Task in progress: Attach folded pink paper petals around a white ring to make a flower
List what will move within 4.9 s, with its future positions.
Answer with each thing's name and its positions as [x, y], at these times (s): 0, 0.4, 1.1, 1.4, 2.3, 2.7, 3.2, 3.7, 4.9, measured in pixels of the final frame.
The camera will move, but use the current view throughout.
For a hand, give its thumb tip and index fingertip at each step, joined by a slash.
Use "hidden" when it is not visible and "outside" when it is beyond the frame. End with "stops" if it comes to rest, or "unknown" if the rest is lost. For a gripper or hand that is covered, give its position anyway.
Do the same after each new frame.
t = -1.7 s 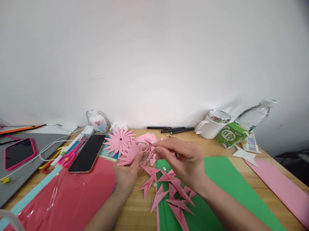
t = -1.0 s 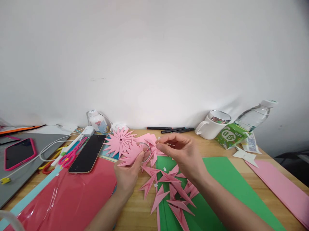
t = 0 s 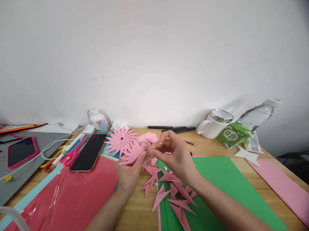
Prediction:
partial flower of folded pink paper petals: [132, 153] [133, 154] [133, 155] [133, 156] [135, 167] [138, 170] stops
left hand: [146, 152]/[146, 148] [146, 152]/[145, 148] [146, 153]/[147, 150] [146, 154]/[145, 149] [144, 161]/[145, 155] [147, 162]/[150, 154] [150, 163]/[152, 153] [148, 162]/[150, 154] [149, 160]/[151, 155]
right hand: [149, 151]/[158, 146] [149, 149]/[148, 150] [151, 149]/[157, 151] [148, 152]/[154, 152] [150, 161]/[147, 166] [154, 164]/[152, 170] [155, 161]/[155, 170] [155, 163]/[151, 170] [156, 163]/[153, 169]

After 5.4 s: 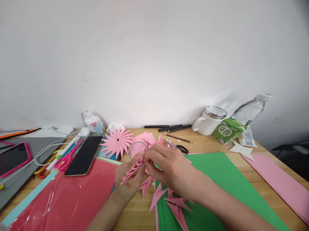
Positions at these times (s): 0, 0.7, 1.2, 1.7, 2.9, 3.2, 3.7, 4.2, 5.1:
partial flower of folded pink paper petals: [134, 169] [134, 169] [134, 169] [131, 170] [138, 159] stops
left hand: [143, 162]/[145, 154] [143, 162]/[145, 153] [143, 162]/[145, 156] [140, 162]/[141, 153] [155, 164]/[153, 158] [156, 164]/[151, 155] [157, 166]/[153, 157] stops
right hand: [149, 161]/[149, 168] [151, 160]/[148, 167] [150, 160]/[148, 167] [148, 163]/[145, 171] [152, 157]/[151, 165] [154, 154]/[151, 161] [153, 154]/[152, 162] [154, 156]/[153, 163] [154, 154]/[154, 160]

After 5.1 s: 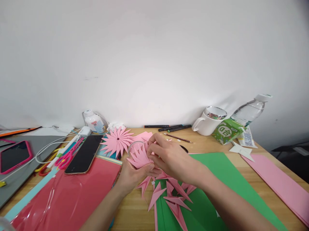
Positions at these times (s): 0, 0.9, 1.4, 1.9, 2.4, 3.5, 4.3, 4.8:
partial flower of folded pink paper petals: [140, 158] [138, 158] [132, 174] [133, 177] [137, 178] stops
left hand: [157, 164]/[153, 157] [153, 161]/[150, 153] [139, 164]/[140, 153] [141, 169]/[141, 157] [146, 170]/[148, 156] [146, 173]/[148, 170] unknown
right hand: [154, 153]/[153, 159] [151, 156]/[151, 161] [146, 172]/[144, 182] [147, 171]/[144, 175] [150, 171]/[152, 176] [155, 174]/[151, 186] [151, 171]/[157, 176] [150, 172]/[155, 177]

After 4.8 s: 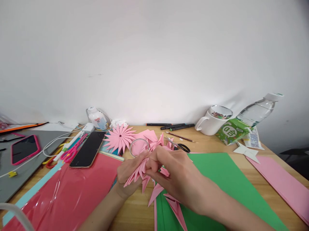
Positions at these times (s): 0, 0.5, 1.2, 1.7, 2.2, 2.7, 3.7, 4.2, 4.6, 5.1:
partial flower of folded pink paper petals: [137, 173] [135, 174] [144, 155] [148, 148] [151, 155] [151, 158] [150, 160] stops
right hand: [150, 168]/[156, 173] [153, 168]/[158, 171] [158, 156]/[144, 146] [152, 146]/[150, 144] [156, 151]/[154, 156] [156, 154]/[156, 159] [156, 155]/[156, 160] [158, 157]/[155, 160] [158, 155]/[156, 160] [160, 157]/[156, 162]

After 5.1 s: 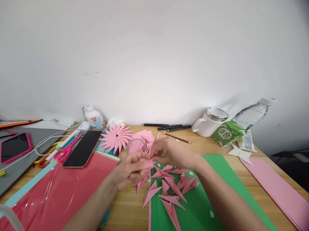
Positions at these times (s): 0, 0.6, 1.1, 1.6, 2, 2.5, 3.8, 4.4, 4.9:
partial flower of folded pink paper petals: [146, 163] [147, 163] [144, 154] [139, 144] [139, 144] [139, 144] [141, 145] stops
left hand: [150, 163]/[150, 160] [150, 162]/[150, 160] [149, 157]/[147, 153] [143, 152]/[138, 148] [143, 153]/[137, 141] [143, 153]/[138, 142] [144, 154]/[138, 142] [144, 154]/[139, 143] [143, 155]/[137, 140]
right hand: [156, 158]/[152, 163] [154, 157]/[152, 162] [156, 152]/[152, 155] [147, 145]/[145, 148] [145, 146]/[143, 148] [147, 149]/[145, 152] [149, 150]/[147, 153] [156, 140]/[153, 142] [157, 148]/[158, 147]

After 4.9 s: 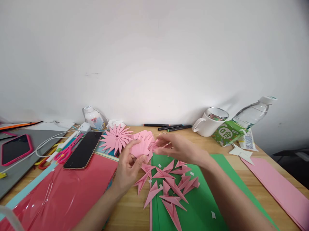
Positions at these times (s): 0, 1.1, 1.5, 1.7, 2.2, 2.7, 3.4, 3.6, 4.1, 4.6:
partial flower of folded pink paper petals: [141, 146] [143, 148] [137, 144] [140, 144] [146, 156] [150, 145] [146, 145] stops
black-handled scissors: [180, 149] [180, 149] [180, 149] [180, 149] [180, 149] [180, 149] [180, 149] [180, 149] [173, 149] [172, 150]
left hand: [143, 155]/[137, 140] [151, 156]/[146, 151] [146, 151]/[143, 156] [145, 153]/[142, 155] [140, 168]/[146, 164] [144, 152]/[143, 162] [146, 151]/[140, 159] [144, 149]/[139, 159] [143, 149]/[138, 159] [144, 150]/[143, 161]
right hand: [157, 148]/[158, 147] [144, 148]/[147, 147] [160, 140]/[157, 140] [158, 147]/[152, 135] [146, 171]/[138, 148] [146, 155]/[152, 147] [161, 134]/[161, 134] [175, 137]/[172, 138] [168, 138]/[170, 143] [167, 139]/[171, 141]

